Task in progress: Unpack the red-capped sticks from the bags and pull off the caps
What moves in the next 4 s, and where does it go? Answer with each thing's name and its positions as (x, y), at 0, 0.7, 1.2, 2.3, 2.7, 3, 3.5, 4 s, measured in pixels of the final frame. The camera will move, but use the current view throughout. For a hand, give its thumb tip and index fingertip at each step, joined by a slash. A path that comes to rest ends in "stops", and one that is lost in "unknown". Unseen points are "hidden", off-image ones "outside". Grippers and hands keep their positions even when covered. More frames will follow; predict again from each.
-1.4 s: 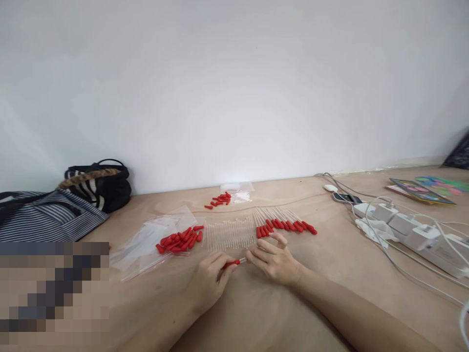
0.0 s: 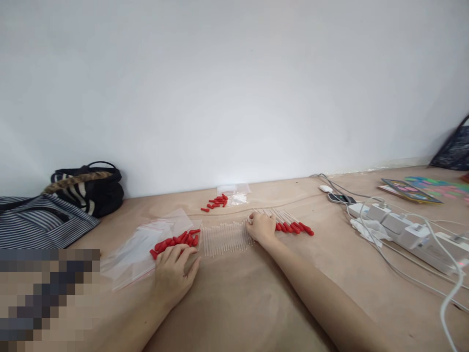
clear stick: hidden hidden (266, 211) (243, 266) (244, 262) (263, 219) (249, 232) hidden
red cap: hidden hidden (273, 220) (231, 273) (228, 273) (201, 240) (162, 231) (170, 234)
left hand: (197, 255)/(196, 253) (197, 256)/(198, 256) (204, 257)/(205, 259) (234, 272)/(233, 281) (228, 273)/(230, 280) (201, 244)/(205, 240) (159, 236)/(156, 235) (172, 224)/(172, 227)
right hand: (250, 221)/(250, 220) (275, 230)/(275, 226) (275, 222)/(274, 224) (252, 260)/(250, 262) (257, 252)/(253, 255) (266, 219)/(263, 225) (250, 223)/(251, 222) (284, 219)/(282, 219)

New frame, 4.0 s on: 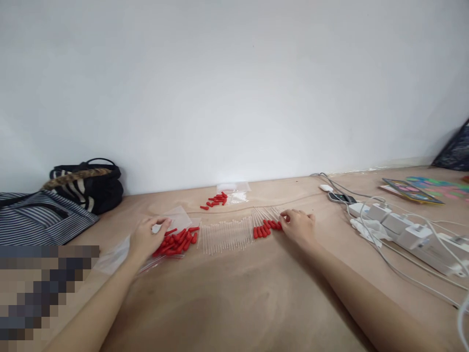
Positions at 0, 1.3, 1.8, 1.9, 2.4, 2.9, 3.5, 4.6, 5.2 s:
clear stick: (276, 213) (231, 232) (240, 252) (242, 253) (242, 257) (242, 257) (242, 259) (246, 230) (249, 231)
red cap: hidden (235, 248) (231, 259) (231, 259) (233, 264) (234, 264) (234, 265) (187, 252) hidden
left hand: (171, 222)/(171, 225) (243, 251)/(241, 261) (232, 262)/(235, 266) (233, 262)/(236, 264) (232, 265)/(233, 276) (232, 265)/(230, 284) (230, 265)/(228, 284) (190, 252)/(190, 249) (195, 259)/(199, 260)
right hand: (284, 218)/(282, 218) (241, 260)/(242, 263) (252, 246)/(242, 245) (250, 248)/(244, 247) (250, 250)/(246, 251) (251, 250)/(245, 251) (251, 252)/(245, 253) (247, 222)/(247, 220) (260, 229)/(266, 229)

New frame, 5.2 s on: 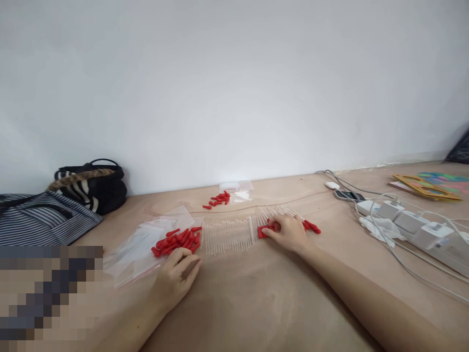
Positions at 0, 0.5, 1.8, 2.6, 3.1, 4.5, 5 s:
clear stick: (260, 219) (260, 219) (241, 257) (264, 220) (256, 224) hidden hidden
red cap: (264, 232) (264, 232) (231, 264) (195, 245) (196, 250) hidden hidden
left hand: (197, 259)/(201, 260) (214, 263)/(219, 267) (232, 266)/(232, 270) (196, 245)/(200, 240) (197, 248)/(198, 250) (173, 260)/(173, 258) (196, 260)/(202, 260)
right hand: (264, 228)/(270, 228) (269, 235)/(272, 233) (252, 253)/(241, 254) (267, 224)/(267, 225) (259, 221)/(259, 223) (275, 230)/(278, 231) (270, 227)/(272, 233)

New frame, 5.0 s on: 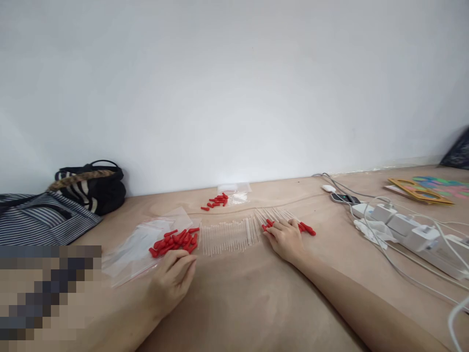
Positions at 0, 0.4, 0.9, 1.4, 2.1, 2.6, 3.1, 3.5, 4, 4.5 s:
clear stick: (259, 219) (243, 222) (245, 254) (257, 244) (252, 226) hidden hidden hidden hidden hidden
red cap: (265, 228) (249, 243) (234, 258) (222, 263) (214, 258) (188, 238) (176, 230) hidden hidden hidden
clear stick: hidden hidden hidden hidden hidden hidden (262, 217) (262, 217) (261, 215) (239, 227)
red cap: hidden hidden hidden hidden hidden hidden (267, 229) (267, 229) (268, 223) (237, 245)
left hand: (193, 261)/(199, 261) (255, 235)/(257, 244) (236, 259)/(240, 261) (222, 264)/(227, 267) (211, 260)/(218, 255) (192, 240)/(192, 234) (178, 228)/(176, 232) (202, 251)/(205, 253) (237, 257)/(241, 261) (244, 233)/(243, 237)
right hand: (267, 229)/(269, 235) (254, 246)/(253, 244) (252, 252)/(244, 251) (263, 245)/(260, 246) (250, 219)/(250, 217) (263, 220)/(261, 221) (275, 220)/(273, 222) (265, 228)/(271, 231) (268, 224)/(269, 231) (252, 234)/(253, 237)

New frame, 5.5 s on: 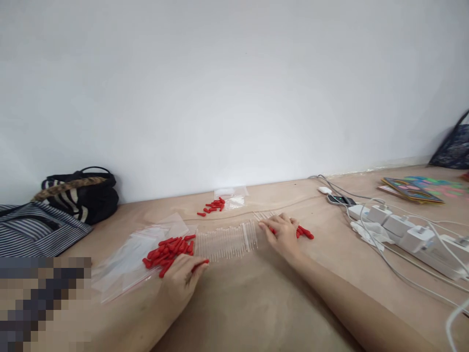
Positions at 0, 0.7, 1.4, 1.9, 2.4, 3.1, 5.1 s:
red cap: (204, 262) (152, 242) (139, 261) stops
clear stick: hidden hidden (260, 220) (260, 219) (261, 219) (237, 255) (268, 218)
red cap: hidden hidden (269, 232) (267, 224) (253, 237) (225, 262) (134, 272)
left hand: (206, 263)/(209, 263) (149, 247)/(148, 244) (138, 251)/(135, 262) (185, 253)/(181, 256) (239, 263)/(243, 267) (229, 261)/(234, 263) (131, 259)/(125, 272)
right hand: (262, 225)/(259, 228) (259, 225)/(260, 229) (275, 214)/(274, 217) (269, 227)/(270, 229) (267, 226)/(268, 230) (249, 255)/(240, 251) (277, 215)/(275, 218)

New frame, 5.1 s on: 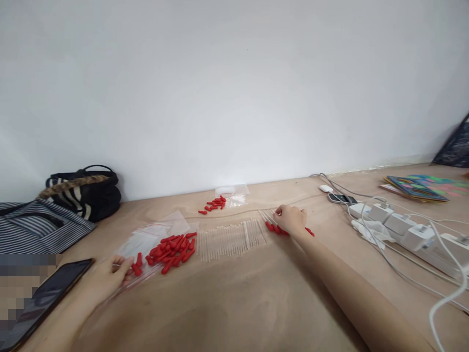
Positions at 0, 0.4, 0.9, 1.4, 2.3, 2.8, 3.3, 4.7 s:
clear stick: hidden hidden hidden (264, 222) (236, 247) (242, 263) (242, 262) (258, 230)
red cap: hidden hidden hidden (274, 231) (229, 255) (232, 267) (234, 268) (169, 256)
left hand: (133, 256)/(128, 269) (162, 251)/(155, 260) (137, 266)/(126, 274) (162, 265)/(155, 268) (235, 259)/(234, 261) (232, 270)/(234, 277) (232, 273)/(234, 282) (177, 255)/(177, 248)
right hand: (277, 214)/(276, 216) (267, 223)/(271, 227) (266, 218)/(267, 223) (268, 227)/(270, 234) (246, 251)/(249, 253) (252, 256)/(246, 257) (250, 253)/(247, 255) (260, 226)/(260, 229)

